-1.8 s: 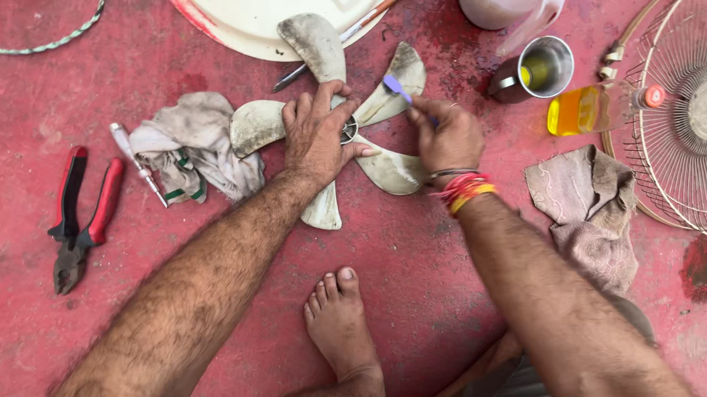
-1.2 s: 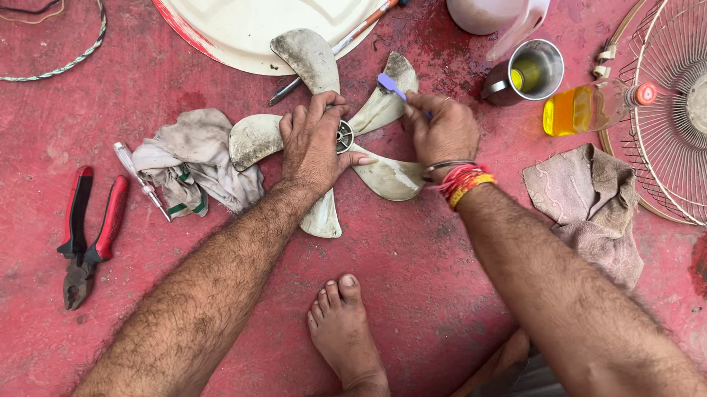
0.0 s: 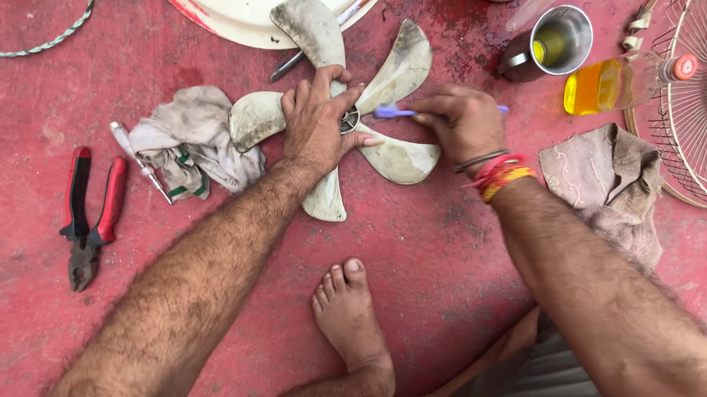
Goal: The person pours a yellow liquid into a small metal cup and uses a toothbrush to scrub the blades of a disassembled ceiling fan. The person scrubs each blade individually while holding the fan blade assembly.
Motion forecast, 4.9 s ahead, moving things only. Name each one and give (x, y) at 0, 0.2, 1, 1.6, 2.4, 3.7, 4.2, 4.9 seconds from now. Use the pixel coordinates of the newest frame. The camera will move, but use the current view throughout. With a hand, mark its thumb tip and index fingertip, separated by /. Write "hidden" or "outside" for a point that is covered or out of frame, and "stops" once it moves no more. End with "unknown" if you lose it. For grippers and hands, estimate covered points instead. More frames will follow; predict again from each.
purple toothbrush: (440, 111) (433, 106) (433, 90) (427, 99) (436, 92) (435, 113) (428, 89) (423, 107)
dirty white five-blade fan propeller: (344, 118) (341, 121) (345, 121) (346, 123) (345, 131) (345, 129) (342, 131) (342, 138)
left hand: (373, 151)/(360, 91) (372, 151)/(358, 92) (375, 152)/(363, 94) (374, 151)/(367, 86) (373, 160)/(365, 98) (375, 123)/(366, 86) (369, 125)/(364, 92) (370, 128)/(361, 91)
right hand: (414, 120)/(412, 109) (411, 111)/(409, 97) (427, 102)/(425, 94) (417, 101)/(415, 93) (423, 99)/(422, 92) (426, 100)/(424, 91) (419, 92)/(421, 87) (415, 95)/(410, 90)

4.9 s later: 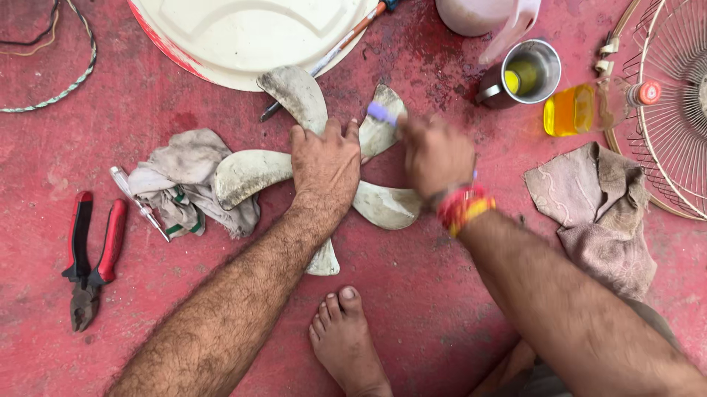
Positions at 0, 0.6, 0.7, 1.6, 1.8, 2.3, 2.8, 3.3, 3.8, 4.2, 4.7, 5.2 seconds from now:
purple toothbrush: (412, 132) (412, 110) (420, 122) (425, 127) (412, 108) (419, 102) (415, 122) (419, 116) (422, 125) (421, 131) (423, 124) (425, 121)
left hand: (362, 154)/(351, 120) (358, 154)/(350, 121) (357, 150)/(351, 121) (348, 148)/(350, 119) (356, 154)/(350, 121) (353, 152)/(349, 120) (359, 153)/(348, 119) (352, 156)/(347, 121) (360, 153)/(350, 120) stops
right hand: (403, 121)/(398, 116) (405, 111)/(408, 106) (411, 118)/(415, 110) (416, 127)/(418, 116) (405, 107)/(407, 101) (412, 103)/(409, 104) (402, 111)/(399, 106) (402, 109)/(398, 110) (414, 131)/(419, 121) (418, 136)/(425, 127) (418, 123)/(424, 116) (413, 124)/(420, 115)

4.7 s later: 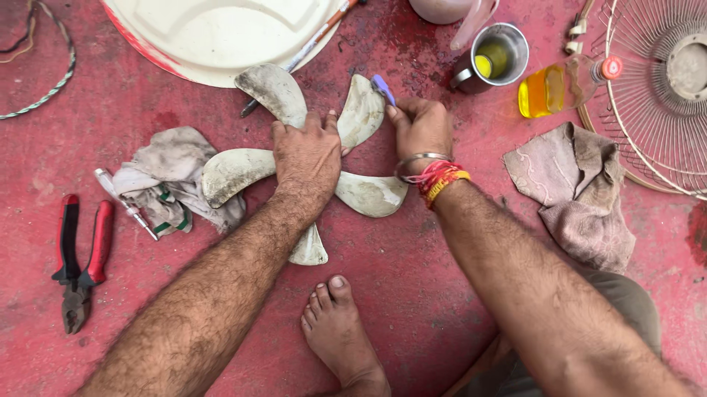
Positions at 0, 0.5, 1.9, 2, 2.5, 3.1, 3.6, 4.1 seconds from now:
purple toothbrush: (399, 112) (400, 109) (394, 133) (413, 127) (431, 114) (415, 142) (414, 139) (415, 123)
left hand: (344, 147)/(329, 110) (343, 143)/(328, 109) (355, 188)/(330, 109) (352, 188)/(330, 108) (353, 190)/(333, 106) (351, 169)/(336, 96) (359, 193)/(334, 108) (367, 175)/(339, 102)
right hand: (394, 111)/(400, 104) (389, 112)/(395, 104) (380, 146)/(375, 134) (386, 141)/(380, 128) (416, 122)/(421, 114) (404, 146)/(412, 142) (406, 139)/(413, 134) (411, 131)/(416, 129)

